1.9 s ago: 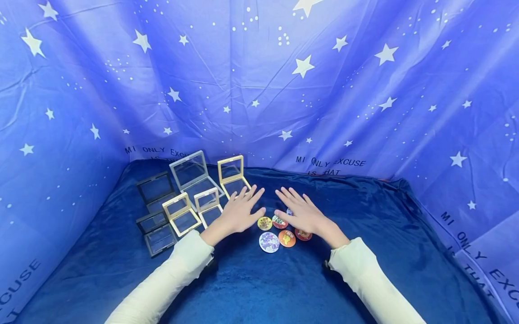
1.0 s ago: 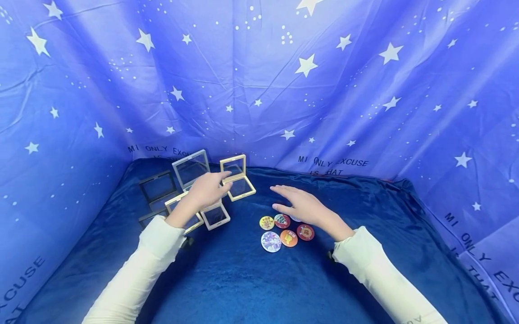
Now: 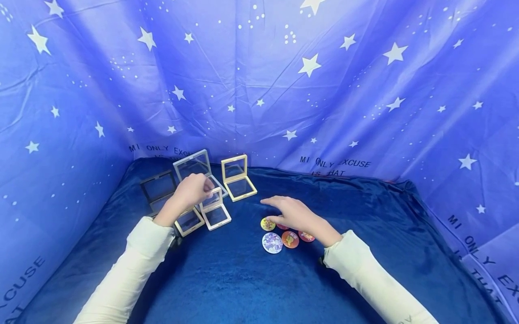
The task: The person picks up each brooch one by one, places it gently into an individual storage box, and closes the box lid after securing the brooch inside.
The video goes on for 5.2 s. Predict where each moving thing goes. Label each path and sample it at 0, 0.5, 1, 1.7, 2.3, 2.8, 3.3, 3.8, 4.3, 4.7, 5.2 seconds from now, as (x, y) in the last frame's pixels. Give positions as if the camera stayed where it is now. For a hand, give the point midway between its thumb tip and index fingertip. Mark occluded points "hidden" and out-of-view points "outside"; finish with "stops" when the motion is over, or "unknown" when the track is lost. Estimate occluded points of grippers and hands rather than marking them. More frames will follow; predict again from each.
small pale pink display box: (214, 209) (215, 209) (221, 212) (232, 226) (239, 229) (242, 228) (241, 229) (241, 229) (240, 227) stops
left hand: (219, 192) (218, 192) (224, 195) (235, 209) (248, 214) (250, 213) (249, 213) (242, 215) (241, 211) stops
right hand: (270, 211) (270, 222) (269, 225) stops

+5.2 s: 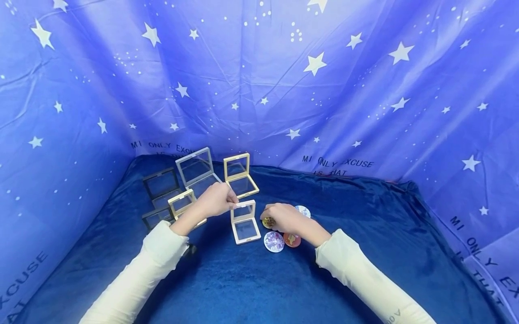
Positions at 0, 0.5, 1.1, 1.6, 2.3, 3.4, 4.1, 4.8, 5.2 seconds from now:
yellow round brooch: (268, 221) (258, 219) (251, 221) (250, 224) (247, 226) stops
right hand: (272, 225) (260, 222) (253, 227) (252, 230) (249, 231) (247, 230) (249, 229) (258, 198) (256, 203)

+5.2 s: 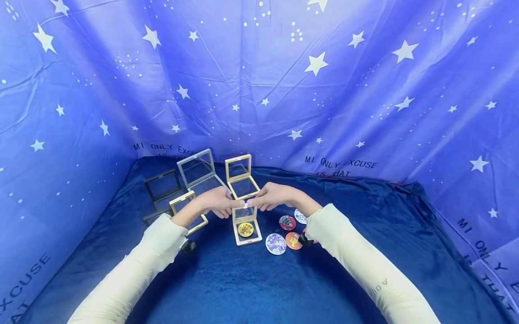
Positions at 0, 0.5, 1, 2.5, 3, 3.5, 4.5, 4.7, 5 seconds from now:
left hand: (245, 209) (246, 209) (247, 211) (247, 225) (246, 232) (244, 236) stops
right hand: (257, 205) (257, 207) (258, 210) (258, 223) (257, 228) (258, 234) stops

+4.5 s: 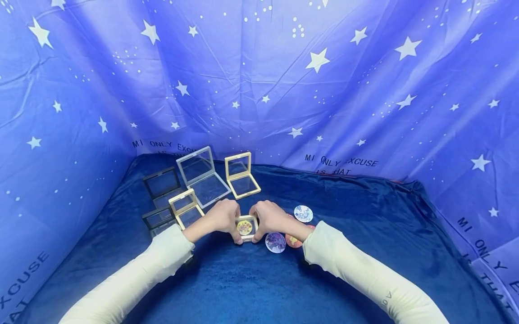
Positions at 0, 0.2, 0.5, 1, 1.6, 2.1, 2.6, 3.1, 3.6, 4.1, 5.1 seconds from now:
small pale pink display box: (246, 229) (246, 228) (246, 228) (246, 229) (246, 228) (246, 229) (246, 228) (246, 228) (246, 228) (246, 228) (258, 211)
yellow round brooch: (245, 228) (245, 228) (245, 227) (245, 228) (245, 228) (244, 227) (244, 227) (244, 228) (244, 228) (244, 227) (258, 210)
small cream display box: (187, 211) (187, 211) (187, 211) (187, 211) (187, 211) (187, 211) (187, 211) (188, 213) (189, 212) (190, 212) (209, 211)
left hand: (244, 234) (245, 234) (246, 235) (247, 235) (246, 235) (246, 229) (222, 186) (189, 196) (192, 197) (194, 196) (213, 195)
right hand: (258, 235) (258, 235) (259, 235) (259, 235) (258, 233) (255, 222) (261, 221) (262, 226) (262, 227) (262, 227) (275, 211)

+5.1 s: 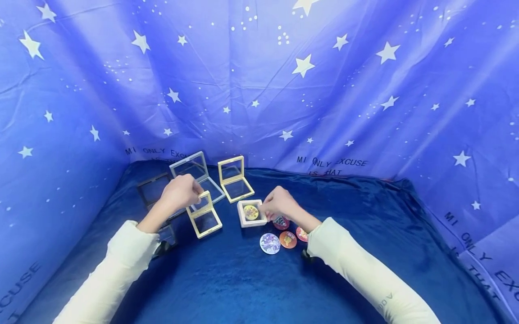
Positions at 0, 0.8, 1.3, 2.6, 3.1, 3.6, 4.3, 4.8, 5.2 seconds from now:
small pale pink display box: (252, 213) (327, 185) (342, 193) hidden (351, 202) stops
yellow round brooch: (251, 212) (326, 185) (342, 192) hidden (350, 202) stops
small cream display box: (203, 215) (219, 216) (223, 215) (228, 217) stops
left hand: (207, 198) (225, 197) (229, 197) (235, 199) (234, 199) (224, 201) stops
right hand: (268, 213) (345, 188) (365, 199) unknown

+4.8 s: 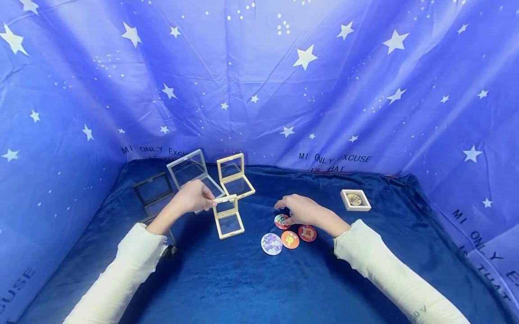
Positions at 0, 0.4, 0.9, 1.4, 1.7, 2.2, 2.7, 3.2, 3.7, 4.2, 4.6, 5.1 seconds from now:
red and green round brooch: (283, 221) (280, 219) (278, 218) (279, 218) (280, 218) (276, 215) (246, 216) (239, 218) (236, 219) (234, 221) stops
right hand: (285, 218) (284, 222) (280, 222) (283, 222) (283, 223) (280, 218) (248, 217) (242, 221) (241, 223) stops

